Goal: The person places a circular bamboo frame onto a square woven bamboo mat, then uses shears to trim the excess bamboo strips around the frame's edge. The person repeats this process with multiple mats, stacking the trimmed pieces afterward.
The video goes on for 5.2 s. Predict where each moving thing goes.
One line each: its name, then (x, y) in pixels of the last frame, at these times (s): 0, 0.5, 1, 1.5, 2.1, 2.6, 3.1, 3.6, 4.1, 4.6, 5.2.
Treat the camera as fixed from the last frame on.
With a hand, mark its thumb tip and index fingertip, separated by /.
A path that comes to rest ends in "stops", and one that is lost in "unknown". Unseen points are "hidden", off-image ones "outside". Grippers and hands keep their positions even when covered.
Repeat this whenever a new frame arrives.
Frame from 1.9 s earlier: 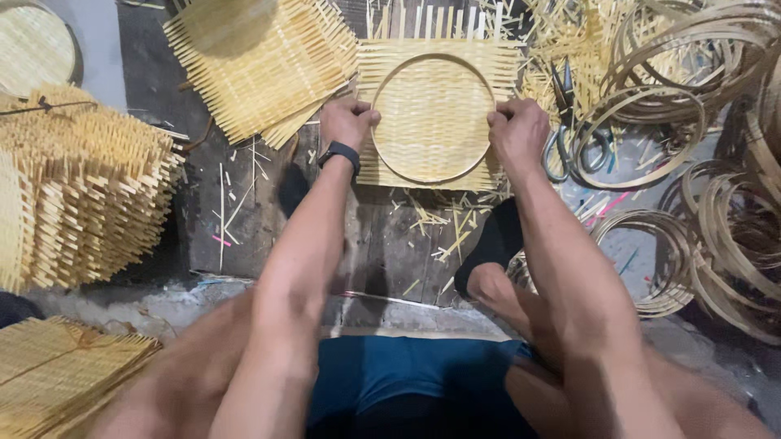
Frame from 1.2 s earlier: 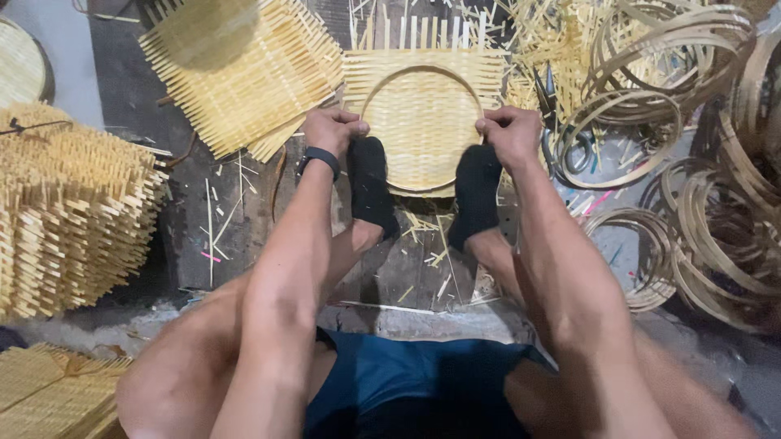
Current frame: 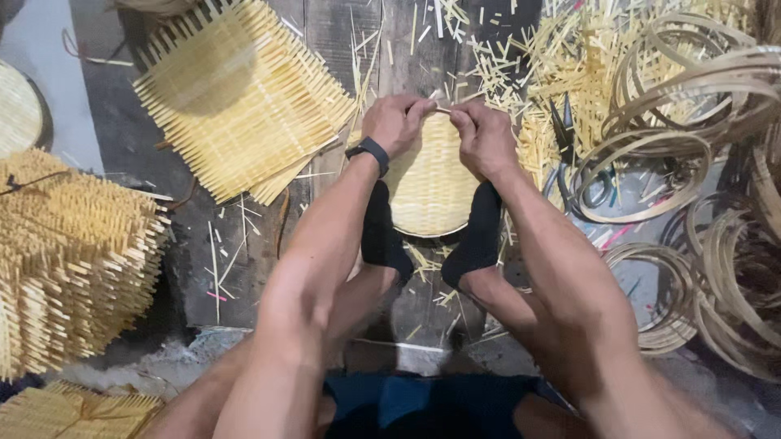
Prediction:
round bamboo hoop: (433, 172) (434, 175) (430, 184) (433, 186) (441, 196) (455, 194) (453, 196) (465, 188) (456, 189) (484, 219) (481, 225)
woven bamboo mat: (433, 172) (434, 175) (430, 185) (432, 189) (442, 191) (455, 194) (453, 195) (465, 187) (456, 186) (479, 219) (477, 221)
round wooden mold with handle: hidden hidden hidden hidden hidden (454, 193) (448, 191) (463, 188) (456, 188) (455, 216) (456, 219)
large metal shears: (570, 159) (570, 159) (570, 159) (570, 159) (570, 159) (570, 159) (570, 159) (570, 159) (570, 159) (567, 158) (556, 183)
left hand: (431, 103)/(427, 108) (435, 104)/(419, 112) (430, 114)/(417, 113) (378, 152)/(375, 163) (443, 157)/(430, 129) (424, 250)/(436, 239) (379, 221)/(383, 209) (415, 216)/(412, 197) (461, 200)/(447, 145) (448, 236)/(436, 175) (453, 247)/(438, 183)
right hand: (457, 115)/(454, 112) (466, 119)/(468, 135) (445, 99)/(443, 110) (388, 133)/(421, 138) (583, 199)/(597, 185) (536, 245)/(544, 220) (422, 238)/(435, 154) (438, 224)/(455, 159) (554, 197)/(586, 172) (551, 206)/(586, 195) (553, 230)/(575, 203)

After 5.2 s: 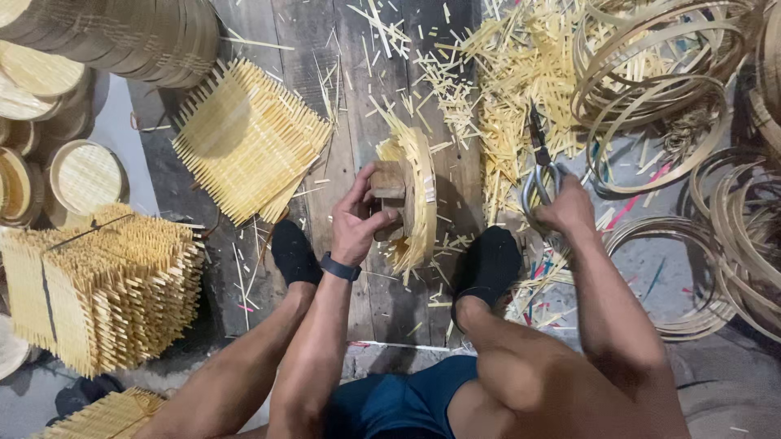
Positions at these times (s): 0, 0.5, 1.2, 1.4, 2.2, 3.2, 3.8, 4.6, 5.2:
round bamboo hoop: (417, 195) (409, 172) (416, 174) (414, 178) (417, 177) (417, 180) stops
woven bamboo mat: (412, 193) (409, 170) (416, 174) (413, 178) (415, 177) (414, 180) (416, 180) stops
round wooden mold with handle: (393, 193) (410, 173) (419, 175) (417, 179) (422, 180) (423, 181) (421, 183) (420, 183) (425, 188)
large metal shears: (541, 165) (533, 200) (488, 157) (492, 157) (497, 153) (481, 149) (498, 161) (493, 158) (502, 161)
left hand: (392, 216)/(374, 164) (419, 181)/(392, 141) (429, 189)/(406, 142) (422, 195)/(411, 144) (437, 196)/(396, 145) (447, 189)/(382, 157) (431, 216)/(409, 144) (448, 203)/(423, 154) (445, 212)/(410, 156)
right hand: (539, 210)/(561, 180) (525, 211)/(548, 206) (495, 172)/(521, 156) (511, 165)/(526, 157) (519, 163)/(534, 158) (500, 171)/(519, 145) (514, 175)/(531, 154) (512, 164)/(520, 156) (523, 162)/(533, 153)

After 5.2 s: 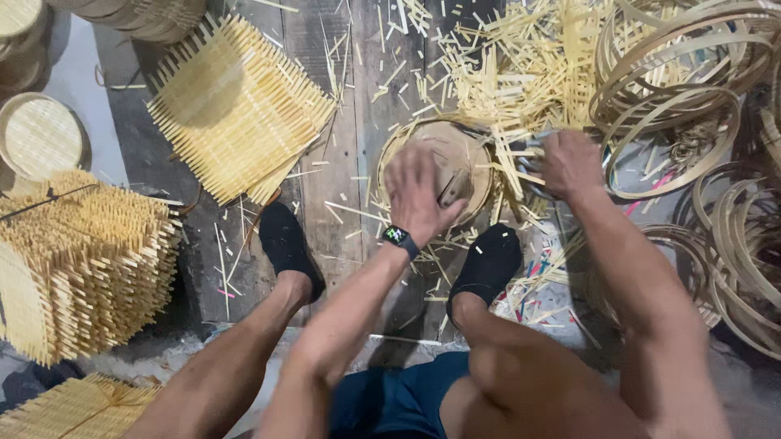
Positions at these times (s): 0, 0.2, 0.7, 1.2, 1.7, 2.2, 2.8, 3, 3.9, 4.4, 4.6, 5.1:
round bamboo hoop: (434, 172) (436, 169) (434, 177) (429, 179) (441, 184) (442, 183) (444, 183) (446, 175) (445, 165) (438, 168) (433, 178) (405, 176)
woven bamboo mat: (434, 172) (436, 169) (434, 177) (429, 179) (441, 184) (442, 183) (444, 183) (446, 175) (445, 165) (438, 168) (433, 178) (405, 176)
round wooden mold with handle: (436, 172) (437, 169) (435, 178) (431, 180) (441, 184) (443, 184) (444, 184) (444, 175) (445, 168) (438, 170) (433, 179) (544, 152)
large metal shears: (519, 149) (505, 134) (500, 138) (505, 136) (543, 138) (543, 138) (543, 138) (543, 138) (543, 138) (543, 138) (543, 138) hidden
left hand: (459, 202)/(429, 140) (450, 203)/(426, 140) (429, 215)/(447, 148) (417, 214)/(452, 159) (424, 132)/(418, 134) (432, 131)/(427, 129) (396, 201)/(393, 201) (407, 210)/(411, 209) (397, 150)/(388, 145) (377, 167)/(385, 184) (374, 176)/(388, 187) (346, 182)/(346, 178)
right hand: (541, 151)/(552, 143) (528, 146)/(545, 138) (531, 169)/(543, 143) (546, 152)/(550, 145) (515, 173)/(520, 171) (491, 170)/(498, 172) (494, 194)/(495, 199) (496, 199)/(495, 201) (497, 184)/(502, 180) (416, 194)/(433, 135) (426, 203)/(440, 142) (537, 169)/(581, 123)

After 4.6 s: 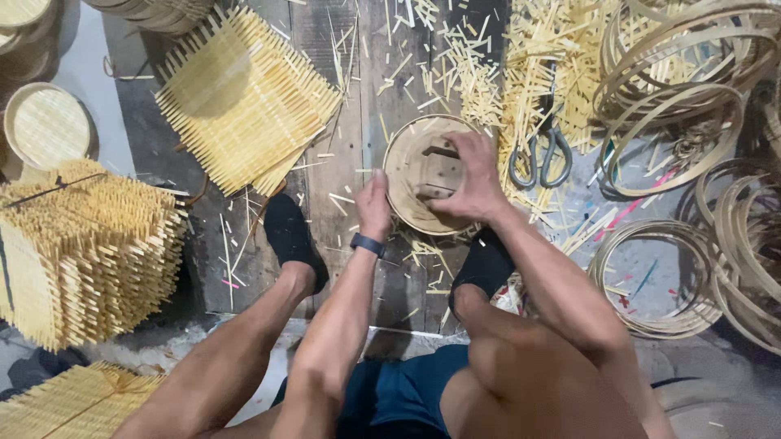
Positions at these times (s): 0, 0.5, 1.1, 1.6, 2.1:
round bamboo hoop: (437, 174) (409, 173) (440, 184) (481, 203) (484, 213)
woven bamboo mat: (437, 174) (409, 173) (439, 187) (481, 203) (484, 213)
round wooden mold with handle: (438, 173) (549, 148) (573, 166) stops
left hand: (378, 171)/(392, 183) (350, 178)/(350, 174) (442, 150)/(438, 135) (450, 209)/(456, 193) (453, 218)/(458, 205)
right hand: (430, 198)/(445, 137) (540, 166)/(585, 120) (501, 204)/(511, 181) (505, 216)/(515, 201) (503, 223)/(515, 212)

